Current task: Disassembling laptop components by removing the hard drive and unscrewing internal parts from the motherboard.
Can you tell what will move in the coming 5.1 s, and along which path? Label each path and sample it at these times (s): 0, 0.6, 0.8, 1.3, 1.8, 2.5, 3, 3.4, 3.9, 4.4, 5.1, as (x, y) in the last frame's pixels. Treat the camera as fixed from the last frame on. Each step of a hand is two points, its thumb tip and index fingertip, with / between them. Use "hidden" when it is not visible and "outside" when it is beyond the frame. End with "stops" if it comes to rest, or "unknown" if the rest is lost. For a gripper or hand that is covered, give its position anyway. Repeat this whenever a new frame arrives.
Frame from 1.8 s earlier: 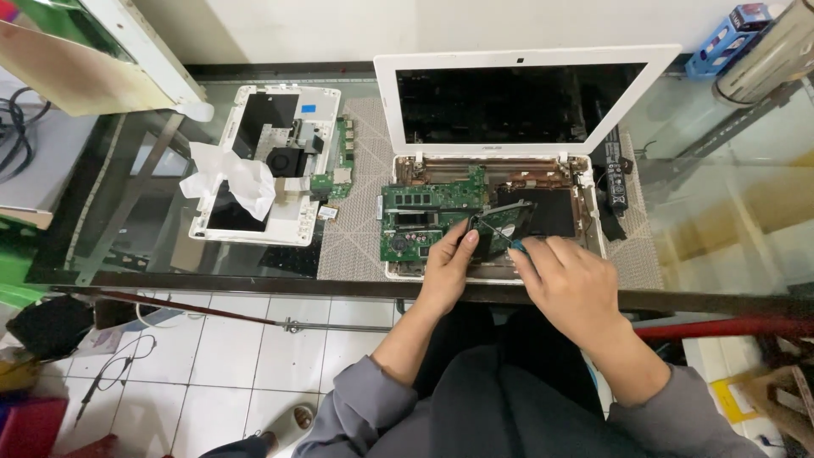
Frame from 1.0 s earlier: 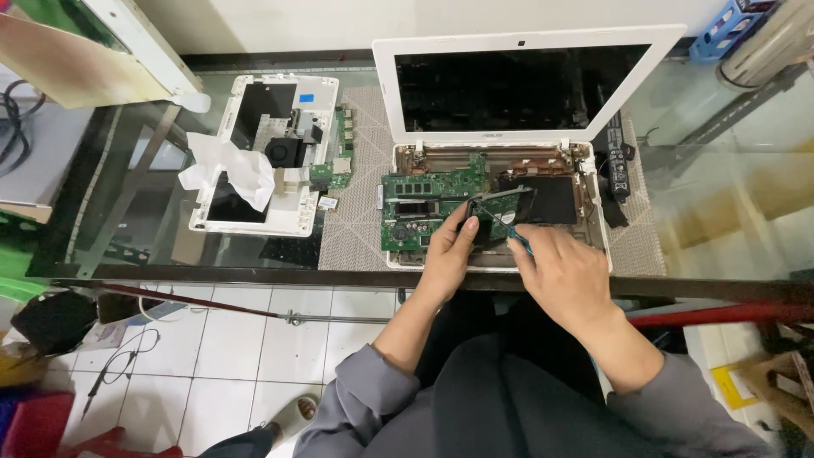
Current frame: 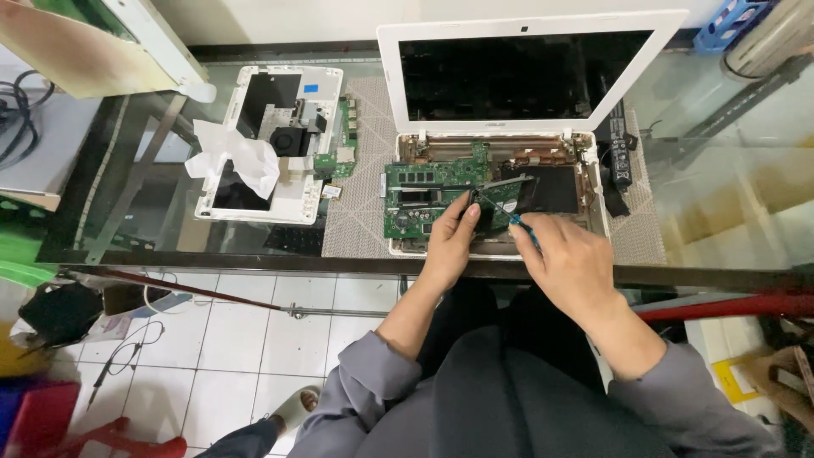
laptop hard drive with green circuit board: (500, 205) (496, 198) (497, 194) (514, 198) (505, 187) (497, 220) (493, 225) stops
blue-handled screwdriver: (514, 219) (534, 228) (553, 223) (574, 203) (542, 219) (594, 202) (532, 204) (527, 204) (520, 204) stops
left hand: (468, 209)/(471, 192) (458, 200)/(466, 190) (453, 194)/(460, 187) (460, 197)/(472, 189) (484, 199)/(490, 190) (480, 206)/(484, 196) stops
right hand: (511, 228)/(526, 221) (536, 234)/(534, 223) (554, 231)/(557, 215) (553, 203)/(565, 222) (526, 220)/(540, 243) (597, 213)/(604, 198) (543, 205)/(534, 200) (553, 206)/(530, 197) (534, 201)/(540, 212) (519, 209)/(539, 207) (516, 218)/(534, 204)

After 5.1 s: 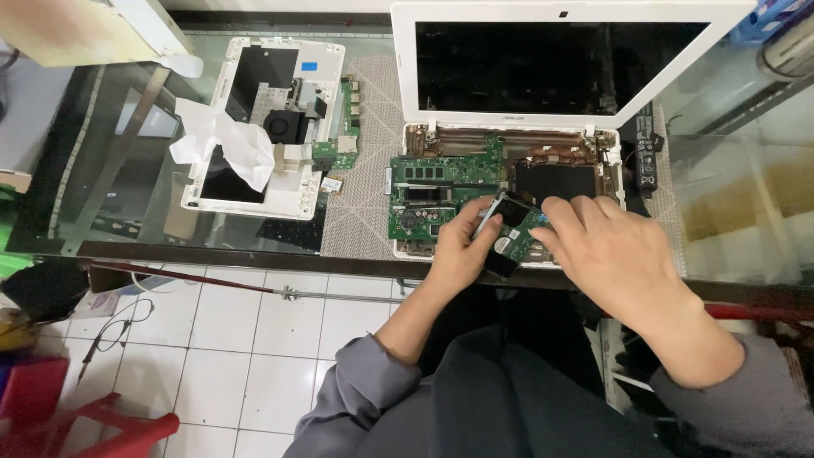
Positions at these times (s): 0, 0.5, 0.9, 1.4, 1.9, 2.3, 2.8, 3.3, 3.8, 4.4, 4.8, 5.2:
right hand: (538, 228)/(560, 214) (555, 220)/(555, 211) (545, 219)/(555, 211) (538, 226)/(551, 218) (549, 218)/(561, 212) (564, 225)/(559, 211) (552, 221)/(556, 212) (540, 225)/(558, 214) (545, 224)/(567, 218) (544, 222)/(558, 208) (551, 225)/(556, 212) (536, 236)/(551, 220)

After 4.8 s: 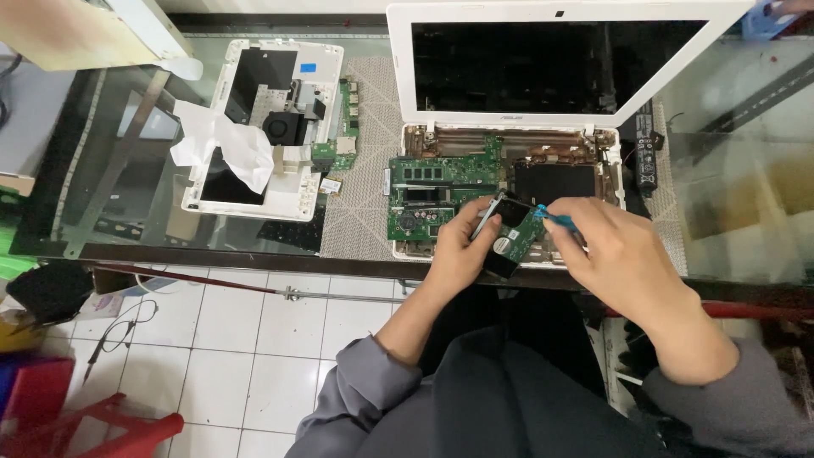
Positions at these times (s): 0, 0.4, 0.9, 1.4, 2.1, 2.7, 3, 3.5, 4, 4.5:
laptop hard drive with green circuit board: (509, 234) (509, 234) (504, 227) (498, 202) (516, 193) (526, 187) (517, 190) (473, 200) (419, 184) (453, 194)
blue-handled screwdriver: (542, 212) (541, 214) (555, 205) (583, 200) (565, 194) (565, 195) (565, 196) (549, 204) (572, 197) (568, 196)
left hand: (496, 219)/(501, 202) (496, 219)/(501, 200) (485, 210)/(491, 204) (473, 195)/(470, 193) (479, 193)/(486, 190) (485, 202)/(474, 190) (479, 192)/(470, 178) (455, 197)/(463, 197) (397, 196)/(407, 195) (436, 191)/(446, 193)
right hand: (549, 225)/(554, 212) (534, 236)/(549, 219) (562, 209)/(567, 202) (590, 219)/(575, 210) (553, 217)/(552, 205) (561, 211)/(557, 203) (548, 216)/(554, 204) (549, 229)/(534, 210) (573, 218)/(566, 212) (574, 222)/(560, 200)

